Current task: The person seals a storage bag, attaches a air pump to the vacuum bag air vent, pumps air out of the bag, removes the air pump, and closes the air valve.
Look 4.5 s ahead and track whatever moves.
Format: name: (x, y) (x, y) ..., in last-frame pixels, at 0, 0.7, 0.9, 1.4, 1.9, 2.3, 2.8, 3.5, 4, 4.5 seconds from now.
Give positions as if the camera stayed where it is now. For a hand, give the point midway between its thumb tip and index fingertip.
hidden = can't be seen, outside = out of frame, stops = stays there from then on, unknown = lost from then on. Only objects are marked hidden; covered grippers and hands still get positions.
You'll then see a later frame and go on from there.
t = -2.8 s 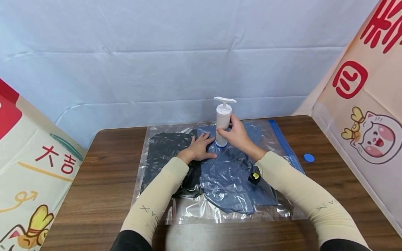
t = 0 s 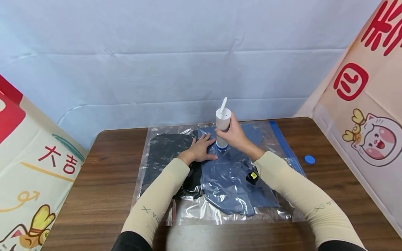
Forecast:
white hand air pump: (222, 125) (224, 124) (224, 124) (224, 124) (226, 125) (225, 124) (226, 124) (224, 124) (225, 123) (225, 118)
right hand: (224, 119) (227, 117) (228, 117) (227, 116) (229, 116) (229, 115) (230, 114) (227, 116) (228, 113) (234, 106)

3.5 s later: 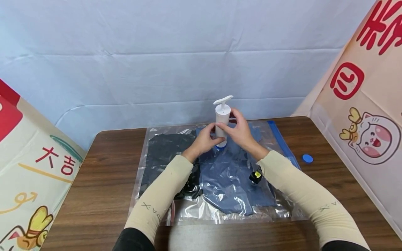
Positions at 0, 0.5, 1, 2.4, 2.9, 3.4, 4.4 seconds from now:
white hand air pump: (222, 124) (223, 122) (223, 118) (161, 131) (126, 150) (100, 166) (100, 168)
left hand: (228, 131) (229, 130) (229, 127) (167, 141) (133, 160) (104, 174) (104, 174)
right hand: (225, 116) (226, 113) (232, 106) (226, 148) stops

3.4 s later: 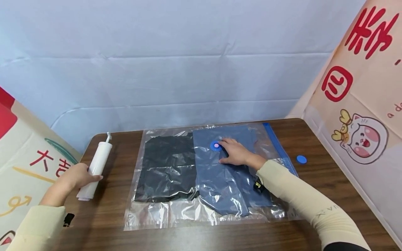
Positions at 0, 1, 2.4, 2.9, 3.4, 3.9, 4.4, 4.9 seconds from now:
left hand: (100, 177) (100, 177) (102, 169) (106, 162) (137, 152) (171, 148) (196, 144) (215, 146)

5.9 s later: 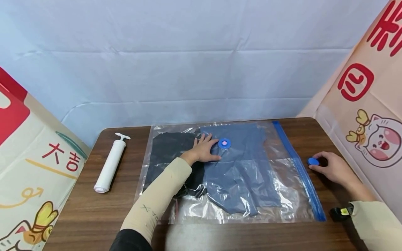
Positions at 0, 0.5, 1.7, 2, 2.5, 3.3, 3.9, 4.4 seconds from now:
round blue valve cap: (313, 162) (308, 150) (246, 138) (232, 139) (225, 142) stops
right hand: (316, 162) (310, 150) (249, 139) (236, 139) (228, 142) stops

